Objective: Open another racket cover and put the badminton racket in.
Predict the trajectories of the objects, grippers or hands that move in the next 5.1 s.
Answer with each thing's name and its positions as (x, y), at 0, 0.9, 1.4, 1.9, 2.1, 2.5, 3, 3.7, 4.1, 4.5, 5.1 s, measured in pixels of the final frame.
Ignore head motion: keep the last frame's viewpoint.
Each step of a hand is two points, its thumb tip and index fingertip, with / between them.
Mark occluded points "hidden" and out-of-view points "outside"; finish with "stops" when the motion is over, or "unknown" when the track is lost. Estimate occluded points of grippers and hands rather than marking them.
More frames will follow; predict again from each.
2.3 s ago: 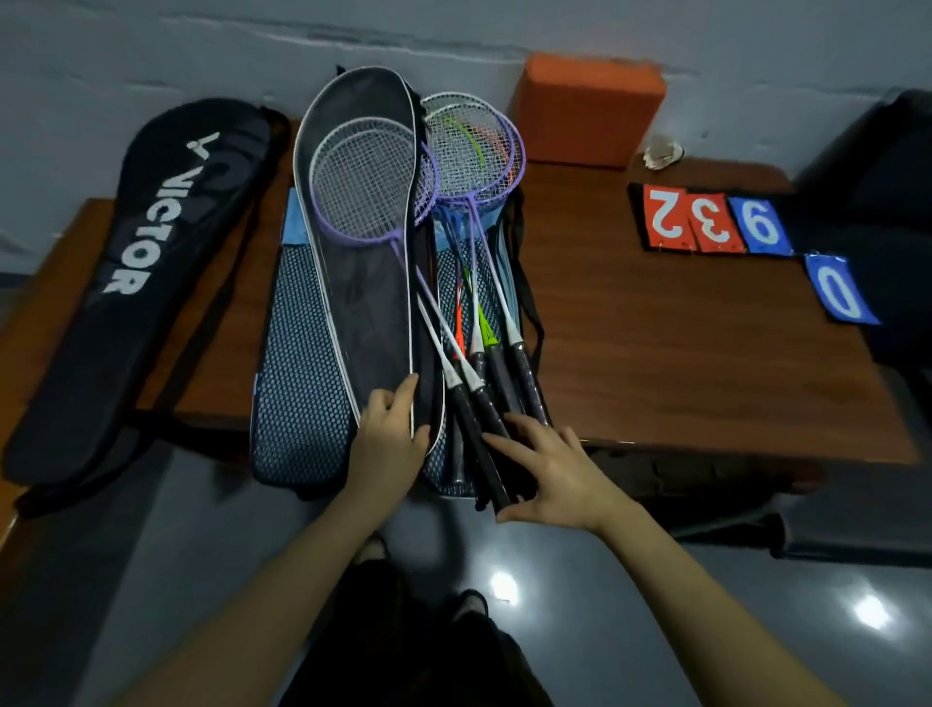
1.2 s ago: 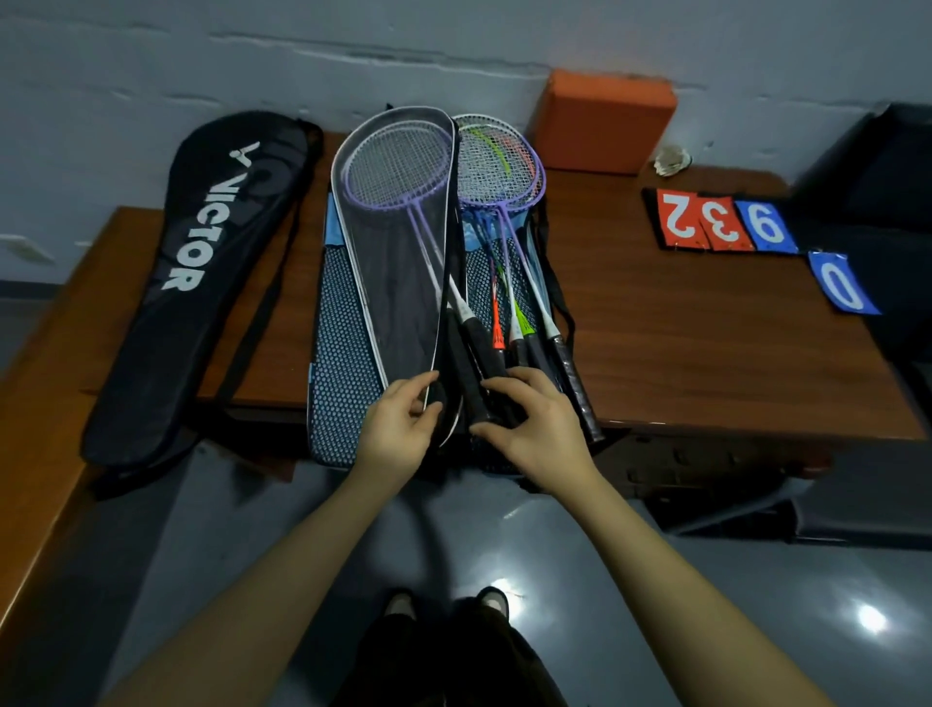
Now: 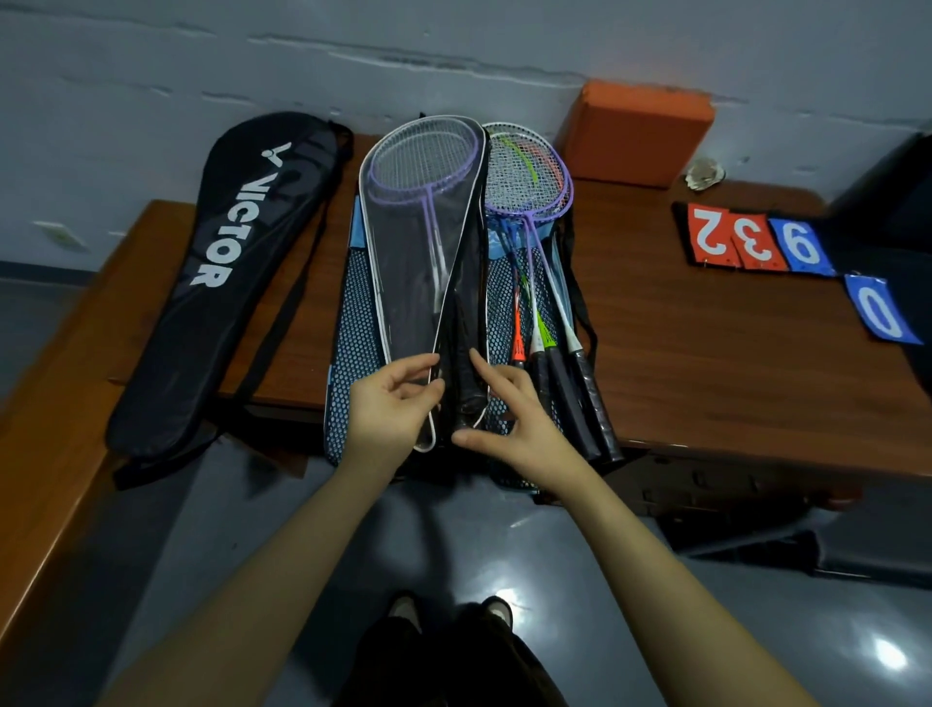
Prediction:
clear-front black racket cover with white piping: (421, 268) (429, 270) (447, 272) (479, 267) (475, 255) (459, 245) (446, 232) (434, 236) (424, 226) (421, 231) (423, 245)
pair of purple and white rackets: (435, 248) (436, 249) (454, 252) (485, 263) (478, 252) (460, 253) (444, 240) (434, 254) (430, 240) (420, 245) (426, 265)
left hand: (438, 383)/(436, 355) (446, 378)/(440, 352) (479, 387)/(481, 358) (527, 388)/(528, 357) (508, 336)/(507, 306) (467, 206)/(468, 186) (463, 173)/(464, 163) (447, 174)/(439, 151) (429, 171)/(423, 136) (422, 176)/(413, 145) (438, 169)/(444, 133)
right hand: (455, 434)/(469, 356) (473, 405)/(488, 371) (498, 406)/(506, 377) (551, 392)/(560, 377) (539, 345)/(549, 327) (499, 221)/(519, 209) (480, 199)/(490, 192) (456, 183)/(456, 179) (445, 138)/(450, 122) (444, 146)/(443, 156) (461, 216)/(460, 217)

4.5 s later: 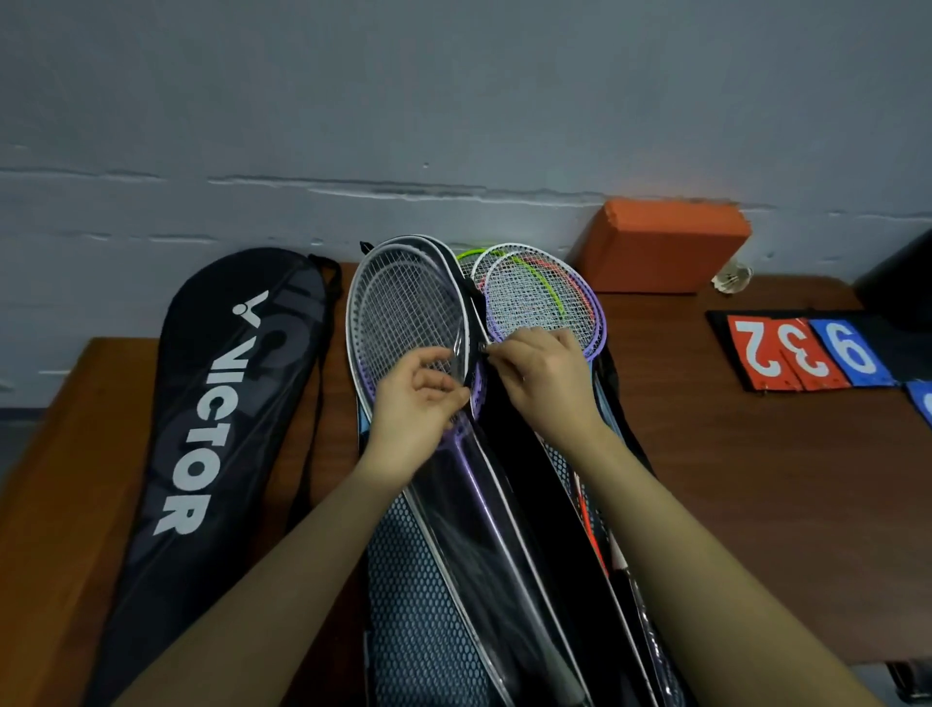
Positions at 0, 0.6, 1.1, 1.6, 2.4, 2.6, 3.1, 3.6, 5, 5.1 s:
clear-front black racket cover with white piping: (478, 466) (478, 476) (475, 476) (474, 465) (510, 523) (516, 527) (517, 483) (527, 498) (603, 484) (596, 480)
pair of purple and white rackets: (481, 488) (487, 507) (483, 496) (486, 479) (513, 528) (516, 535) (521, 479) (526, 482) (605, 479) (597, 476)
left hand: (468, 389)/(455, 352) (485, 370)/(487, 323) (505, 406)/(504, 402) (514, 378)/(515, 376) (564, 485)/(569, 483) (571, 495)/(571, 492) (564, 424)/(560, 418) (601, 518)/(602, 514) (720, 542)/(715, 539) (705, 551)/(703, 536)
right hand: (494, 350)/(490, 353) (525, 434)/(520, 429) (523, 428)/(522, 424) (569, 490)/(567, 490) (581, 512)/(576, 506) (592, 523)/(585, 519) (635, 550)/(623, 545) (629, 557)/(616, 553) (796, 690)/(805, 706) (788, 687)/(789, 697)

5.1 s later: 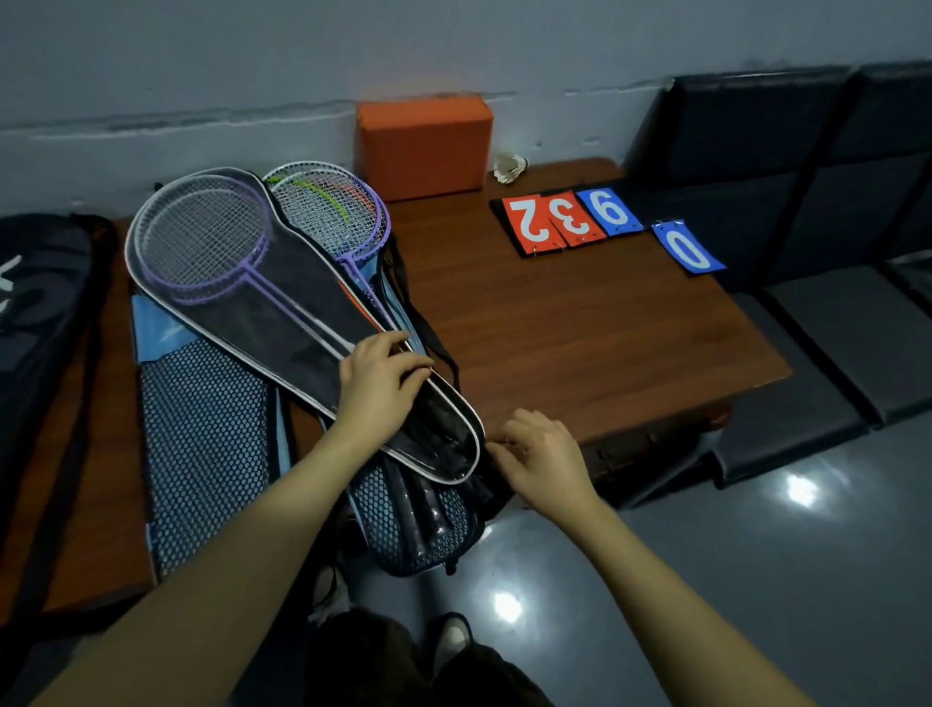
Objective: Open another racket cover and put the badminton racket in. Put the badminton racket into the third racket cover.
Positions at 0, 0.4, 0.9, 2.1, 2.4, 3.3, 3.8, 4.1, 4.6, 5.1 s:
clear-front black racket cover with white piping: (299, 315) (290, 324) (271, 343) outside outside outside outside outside stops
pair of purple and white rackets: (299, 312) (299, 316) (282, 332) outside outside outside outside outside stops
blue and black mesh racket cover: (207, 423) (207, 423) (207, 423) (207, 423) (207, 423) (207, 423) (207, 423) (207, 423) (204, 387) (173, 369)
left hand: (423, 360)/(429, 352) (362, 405)/(317, 377) (337, 425)/(283, 397) outside outside outside outside (142, 417)/(147, 415) (179, 418)/(155, 388) (115, 355)/(105, 323)
right hand: (490, 440)/(497, 450) (413, 377)/(413, 338) (359, 387)/(358, 347) outside outside outside (110, 435)/(130, 410) (246, 381)/(260, 361) (245, 393)/(253, 351) (253, 381)/(245, 351)

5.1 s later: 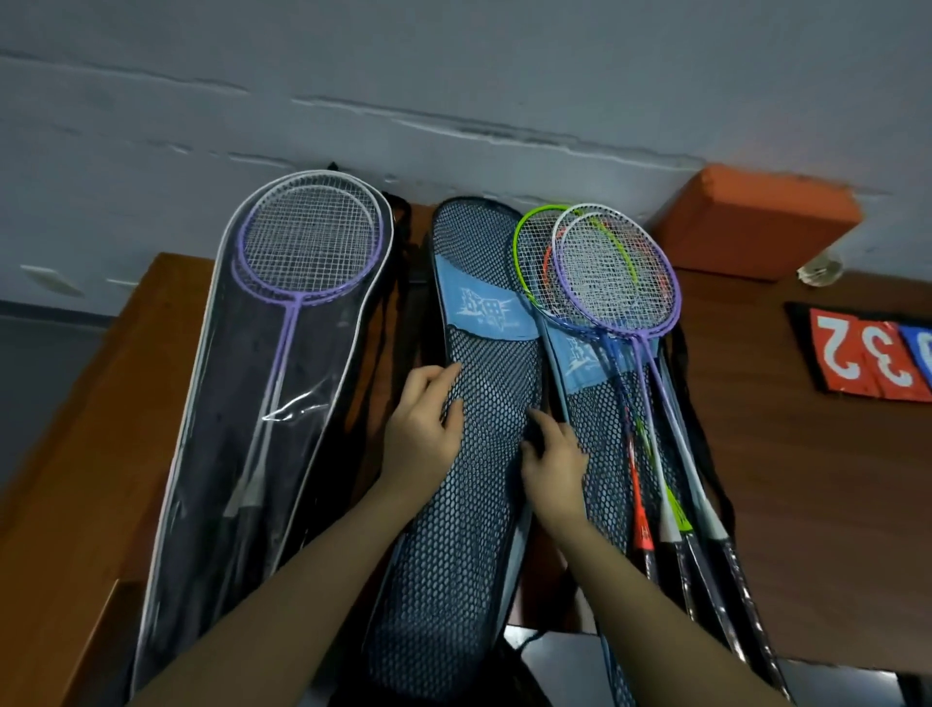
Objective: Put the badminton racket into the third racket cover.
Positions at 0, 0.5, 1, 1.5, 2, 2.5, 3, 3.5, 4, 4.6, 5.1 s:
blue and black mesh racket cover: (478, 415) (442, 425) (450, 435) (472, 459) (464, 462) (481, 476) (460, 470) (468, 448) (463, 445) (505, 447) (523, 437)
left hand: (454, 398)/(452, 360) (392, 403)/(389, 363) (398, 446)/(385, 426) (526, 385)/(503, 363) (485, 385)/(486, 363) (448, 397)/(478, 366) (438, 379)/(444, 349) (376, 339)/(386, 307) (409, 425)/(400, 358) (535, 402)/(526, 356) (553, 391)/(543, 352)
right hand: (528, 443)/(526, 407) (489, 396)/(483, 357) (499, 416)/(507, 389) (506, 454)/(517, 440) (490, 454)/(500, 421) (527, 428)/(530, 384) (473, 400)/(472, 371) (553, 392)/(544, 355) (506, 413)/(492, 387) (618, 410)/(613, 388) (676, 439)/(674, 412)

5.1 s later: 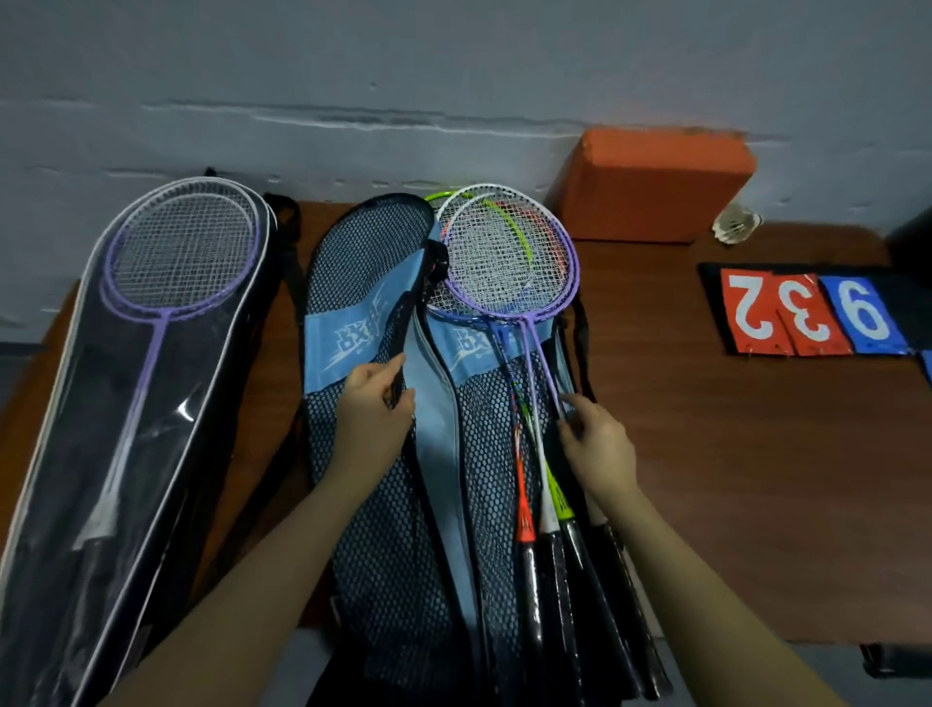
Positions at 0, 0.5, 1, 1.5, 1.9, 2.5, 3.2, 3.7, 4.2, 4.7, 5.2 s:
blue and black mesh racket cover: (390, 437) (388, 434) (370, 433) (390, 431) (445, 422) (471, 412) (475, 413) (437, 425) (436, 437) (408, 434) (380, 421)
pair of purple and white rackets: (549, 401) (538, 415) (538, 401) (562, 415) (586, 418) (632, 487) (626, 527) (546, 480) (551, 467) (503, 469) (484, 441)
left hand: (408, 388)/(397, 348) (405, 383)/(400, 346) (385, 377)/(378, 338) (409, 351)/(403, 314) (443, 325)/(435, 286) (474, 322)/(453, 278) (492, 344)/(478, 285) (460, 393)/(458, 342) (403, 361)/(409, 328) (438, 400)/(447, 365) (417, 408)/(422, 367)
right hand: (561, 423)/(562, 395) (533, 420)/(546, 392) (527, 399)/(540, 361) (548, 411)/(560, 383) (579, 410)/(582, 387) (624, 496)/(617, 467) (628, 537)/(607, 514) (543, 485)/(536, 475) (546, 471)/(539, 461) (497, 471)/(492, 461) (478, 439)/(479, 420)

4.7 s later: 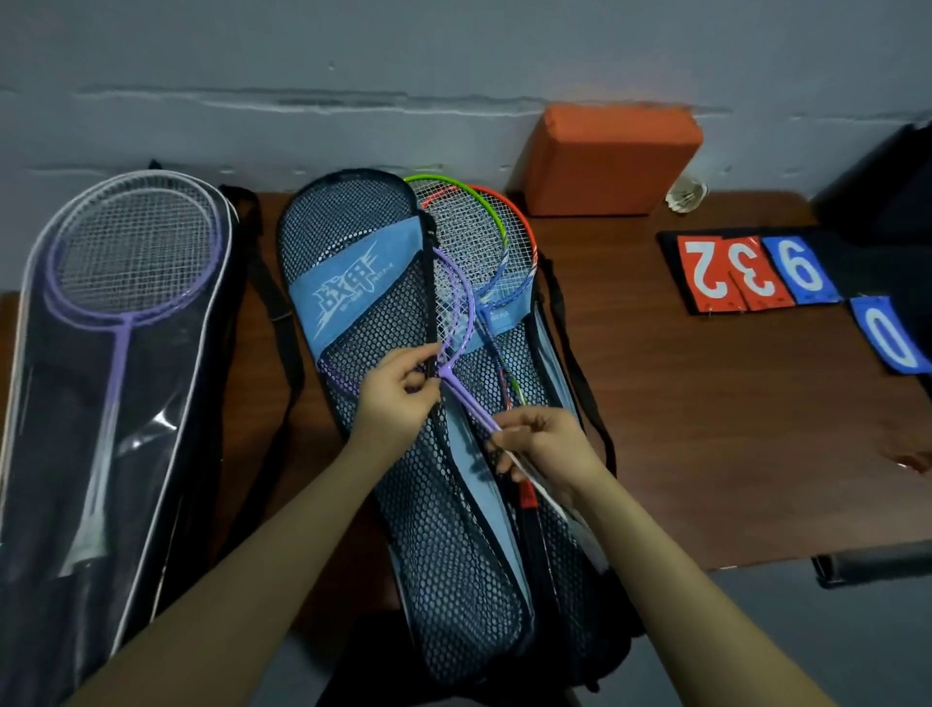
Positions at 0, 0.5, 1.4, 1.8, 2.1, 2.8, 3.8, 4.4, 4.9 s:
blue and black mesh racket cover: (408, 415) (377, 406) (381, 430) (407, 458) (423, 476) (404, 509) (373, 532) (348, 530) (321, 506)
pair of purple and white rackets: (502, 439) (479, 415) (493, 434) (516, 461) (522, 477) (435, 508) (394, 480) (370, 518) (340, 496)
left hand: (434, 379)/(439, 344) (413, 389)/(414, 348) (508, 563)/(477, 515) (494, 595)/(482, 551) (500, 604)/(494, 561) (501, 622)/(486, 573) (453, 683)/(442, 632) (405, 688)/(394, 638) (378, 694)/(372, 648)
right hand: (497, 441)/(491, 433) (473, 415)/(472, 396) (592, 559)/(578, 505) (661, 653)/(637, 555) (656, 672)/(636, 590) outside/(507, 611) outside/(474, 622) (477, 625)/(477, 594) (428, 655)/(439, 609)

